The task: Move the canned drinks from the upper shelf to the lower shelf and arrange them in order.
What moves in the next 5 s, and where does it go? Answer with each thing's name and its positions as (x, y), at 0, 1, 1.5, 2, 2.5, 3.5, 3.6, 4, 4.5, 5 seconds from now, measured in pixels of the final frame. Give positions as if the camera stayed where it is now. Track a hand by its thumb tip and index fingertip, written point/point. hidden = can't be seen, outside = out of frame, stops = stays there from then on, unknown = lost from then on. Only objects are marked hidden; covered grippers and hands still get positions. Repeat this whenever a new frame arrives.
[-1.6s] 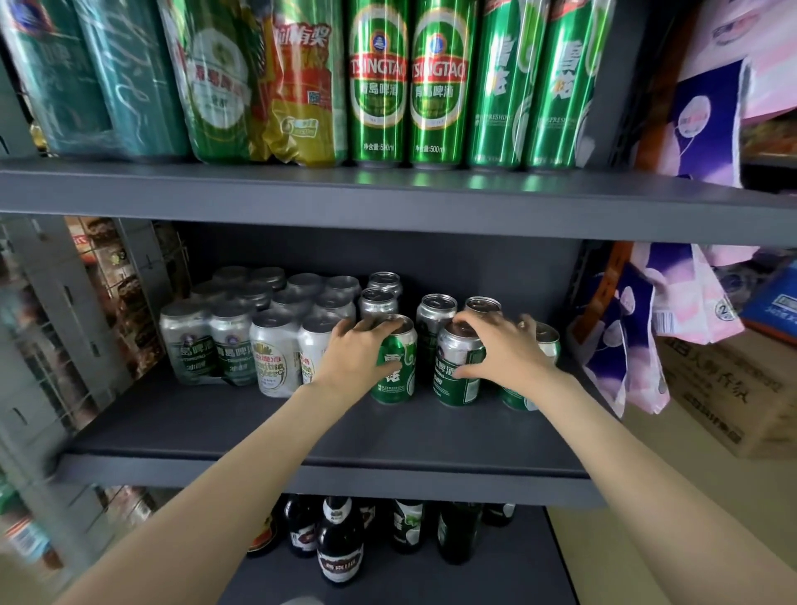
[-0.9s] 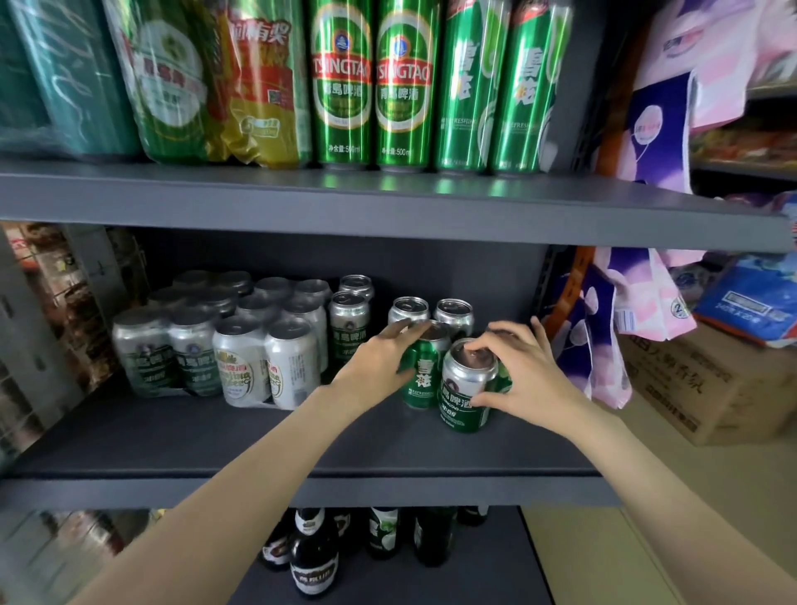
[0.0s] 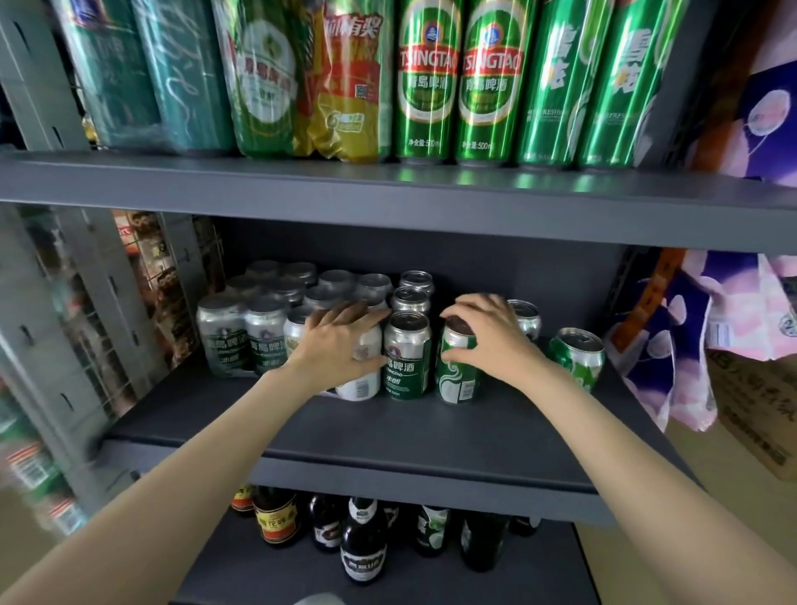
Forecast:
green Snow beer can: (458, 362) (515, 375) (515, 375) (515, 375) (517, 372) (576, 377) (576, 377) (577, 376) stops
green and silver Tsingtao can: hidden (468, 333) (453, 354) (453, 358) (454, 358) (455, 353) (454, 353) (452, 308) stops
green and silver Tsingtao can: (523, 322) (523, 322) (523, 322) (523, 322) (523, 322) (523, 322) (523, 322) (523, 322) (504, 357) (468, 384)
green Snow beer can: (575, 359) (575, 359) (575, 359) (575, 359) (575, 359) (637, 420) (633, 416) (621, 404) stops
left hand: (390, 354)/(387, 304) (409, 349)/(400, 302) (409, 345)/(397, 299) (408, 344)/(397, 297) (458, 351)/(452, 292) (462, 341)/(461, 305) (464, 339)/(466, 302) (425, 371)/(436, 325) (411, 358)/(417, 307) (388, 368)/(410, 325)
right hand: (437, 352)/(438, 308) (458, 332)/(459, 282) (454, 349)/(437, 307) (478, 351)/(463, 306) (506, 363)/(521, 328) (608, 418)/(614, 373) (609, 406)/(620, 368) (546, 362)/(558, 322) (496, 357)/(481, 313) (465, 389)/(463, 315)

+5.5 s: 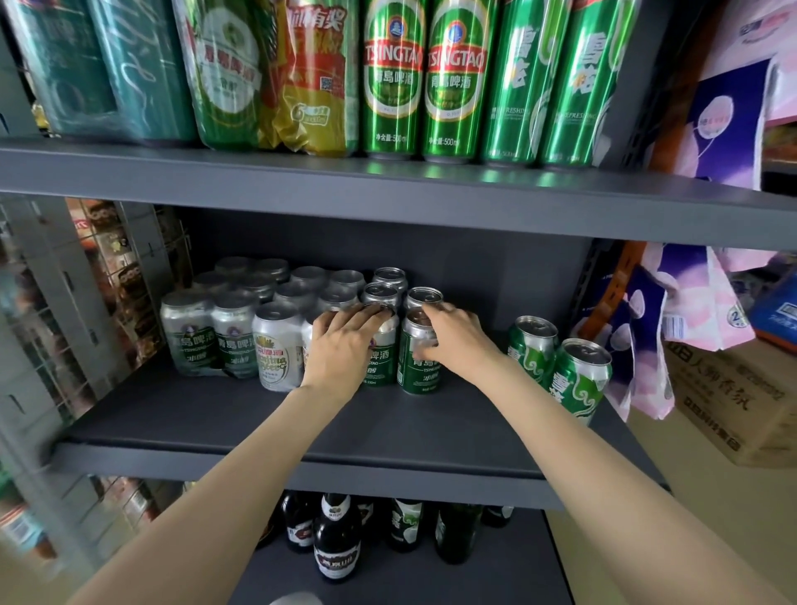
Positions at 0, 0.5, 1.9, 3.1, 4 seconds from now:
green Snow beer can: (530, 353) (521, 366) (476, 359) (468, 353) (468, 353)
green Snow beer can: (577, 382) (577, 382) (577, 382) (546, 380) (531, 367)
left hand: (360, 364)/(380, 321) (401, 362)/(400, 302) (385, 365)/(398, 305) (393, 381)/(399, 307) (430, 414)/(411, 366)
right hand: (414, 355)/(421, 309) (520, 372)/(502, 317) (478, 360)/(471, 326) (541, 384)/(523, 325) (503, 388)/(529, 364)

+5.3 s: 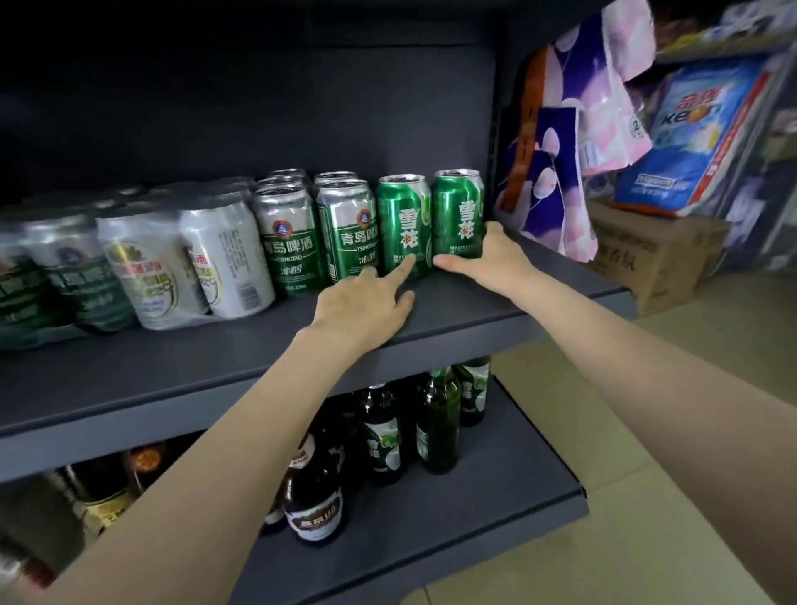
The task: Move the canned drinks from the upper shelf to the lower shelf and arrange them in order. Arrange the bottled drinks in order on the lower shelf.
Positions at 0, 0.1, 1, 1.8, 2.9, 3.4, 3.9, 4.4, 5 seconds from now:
green Snow beer can: (458, 217) (457, 216) (453, 247) stops
green Snow beer bottle: (437, 414) (437, 414) (437, 414) (429, 393) (431, 393) (435, 392) (475, 375) (487, 369) (486, 364)
green Snow beer bottle: (380, 427) (380, 427) (380, 427) (380, 427) (380, 427) (380, 427) (384, 408) (393, 406) (443, 385)
green Snow beer bottle: (472, 387) (472, 387) (472, 387) (465, 356) (462, 348) (468, 348) stops
left hand: (412, 283)/(411, 241) (409, 282)/(409, 242) (404, 475)/(401, 443) (457, 458)/(413, 435) (452, 453)/(417, 437) (397, 475)/(398, 484) (400, 464)/(355, 437) (409, 461)/(365, 442) (457, 442)/(415, 429)
right hand: (431, 259)/(477, 226) (422, 258)/(471, 223) (478, 445)/(470, 418) (454, 412)/(476, 386) (461, 402)/(475, 383) (442, 463)/(438, 411) (456, 434)/(484, 400) (472, 439)/(493, 398) (467, 433)/(490, 400)

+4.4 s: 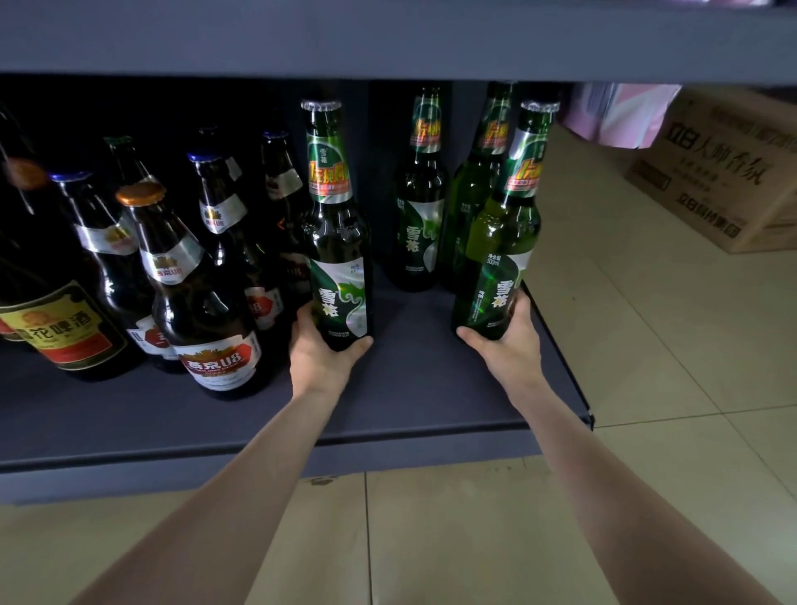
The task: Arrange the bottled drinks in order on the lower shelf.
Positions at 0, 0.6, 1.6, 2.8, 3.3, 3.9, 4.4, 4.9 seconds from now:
green Snow beer bottle: (503, 233) (505, 228) (498, 222) (498, 217) (498, 222) (501, 228) stops
green Snow beer bottle: (336, 237) (420, 228) (432, 224) stops
brown Yanjing bottle with blue cap: (289, 225) (289, 225) (289, 225) (289, 225) (289, 225) (289, 225) (294, 219) (329, 224)
left hand: (367, 335)/(318, 300) (438, 327)/(387, 300) (438, 325)/(390, 298) (441, 321)/(396, 296) (441, 323)/(392, 293) (346, 362)/(337, 332) (264, 369)/(191, 346) (262, 369)/(192, 349)
right hand: (459, 327)/(503, 284) (455, 320)/(498, 287) (457, 317)/(501, 280) (457, 314)/(500, 277) (458, 317)/(502, 279) (391, 351)/(397, 321) (293, 279)/(330, 240) (324, 283)/(362, 246)

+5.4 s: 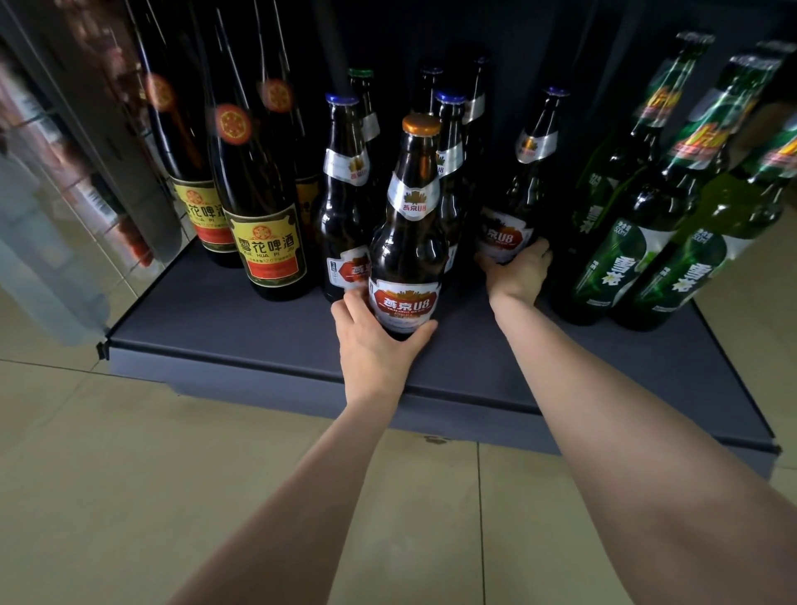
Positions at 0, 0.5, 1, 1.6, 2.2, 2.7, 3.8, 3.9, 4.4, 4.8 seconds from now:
brown Yanjing bottle with orange cap: (408, 234) (410, 235) (410, 234) (516, 233) (539, 220) (549, 213) stops
brown Yanjing bottle with blue cap: (519, 187) (526, 189) (532, 186) (539, 166) stops
brown Yanjing bottle with blue cap: (448, 193) (448, 193) (448, 193) (448, 193) (448, 193) (448, 193) (448, 193) (433, 204) (453, 212) (505, 250)
left hand: (434, 321)/(369, 288) (433, 322)/(370, 288) (433, 321)/(370, 285) (519, 317)/(459, 278) (523, 309)/(475, 264) (530, 301)/(485, 258) (378, 294)/(344, 287) (374, 292)/(328, 282) (368, 285)/(315, 262) (369, 287)/(313, 264)
right hand: (479, 252)/(534, 236) (489, 255)/(528, 239) (498, 259)/(544, 235) (574, 329)/(598, 317) (567, 304)/(614, 298) (565, 305)/(609, 301) (426, 293)/(473, 250) (406, 279)/(456, 245) (412, 279)/(459, 254) (455, 320)/(499, 284)

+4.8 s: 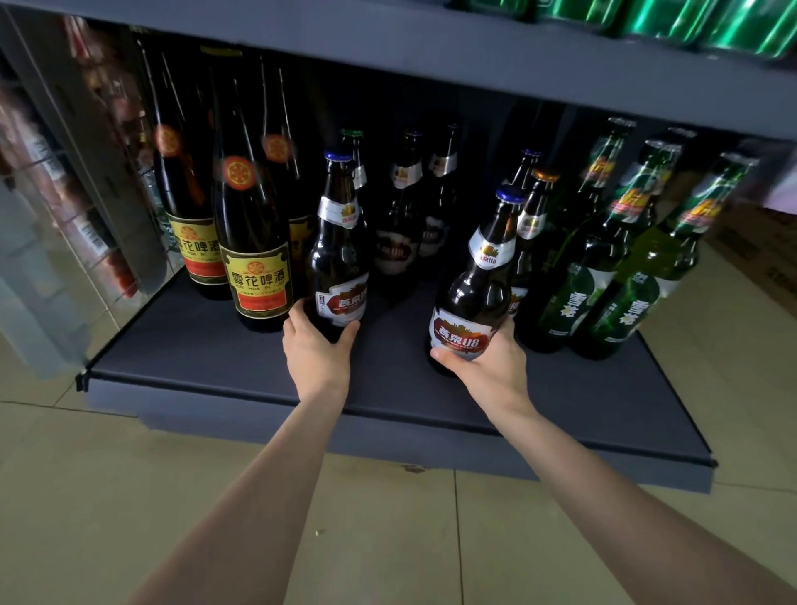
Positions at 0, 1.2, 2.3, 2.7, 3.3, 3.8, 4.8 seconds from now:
brown Yanjing bottle with blue cap: (477, 287) (554, 298) (554, 298) (554, 298) (549, 303) (455, 290) (430, 252)
brown Yanjing bottle with blue cap: (400, 212) (400, 209) (434, 220) stops
left hand: (353, 319)/(300, 297) (356, 313)/(301, 294) (358, 313)/(302, 294) (357, 313)/(302, 292) (379, 350)/(340, 331) (362, 322)/(302, 301) (368, 315)/(308, 293)
right hand: (433, 350)/(472, 317) (387, 268)/(427, 250) (410, 265)/(458, 253) (416, 325)/(443, 290) (496, 367)/(545, 339) (422, 354)/(458, 318) (406, 319)/(445, 302)

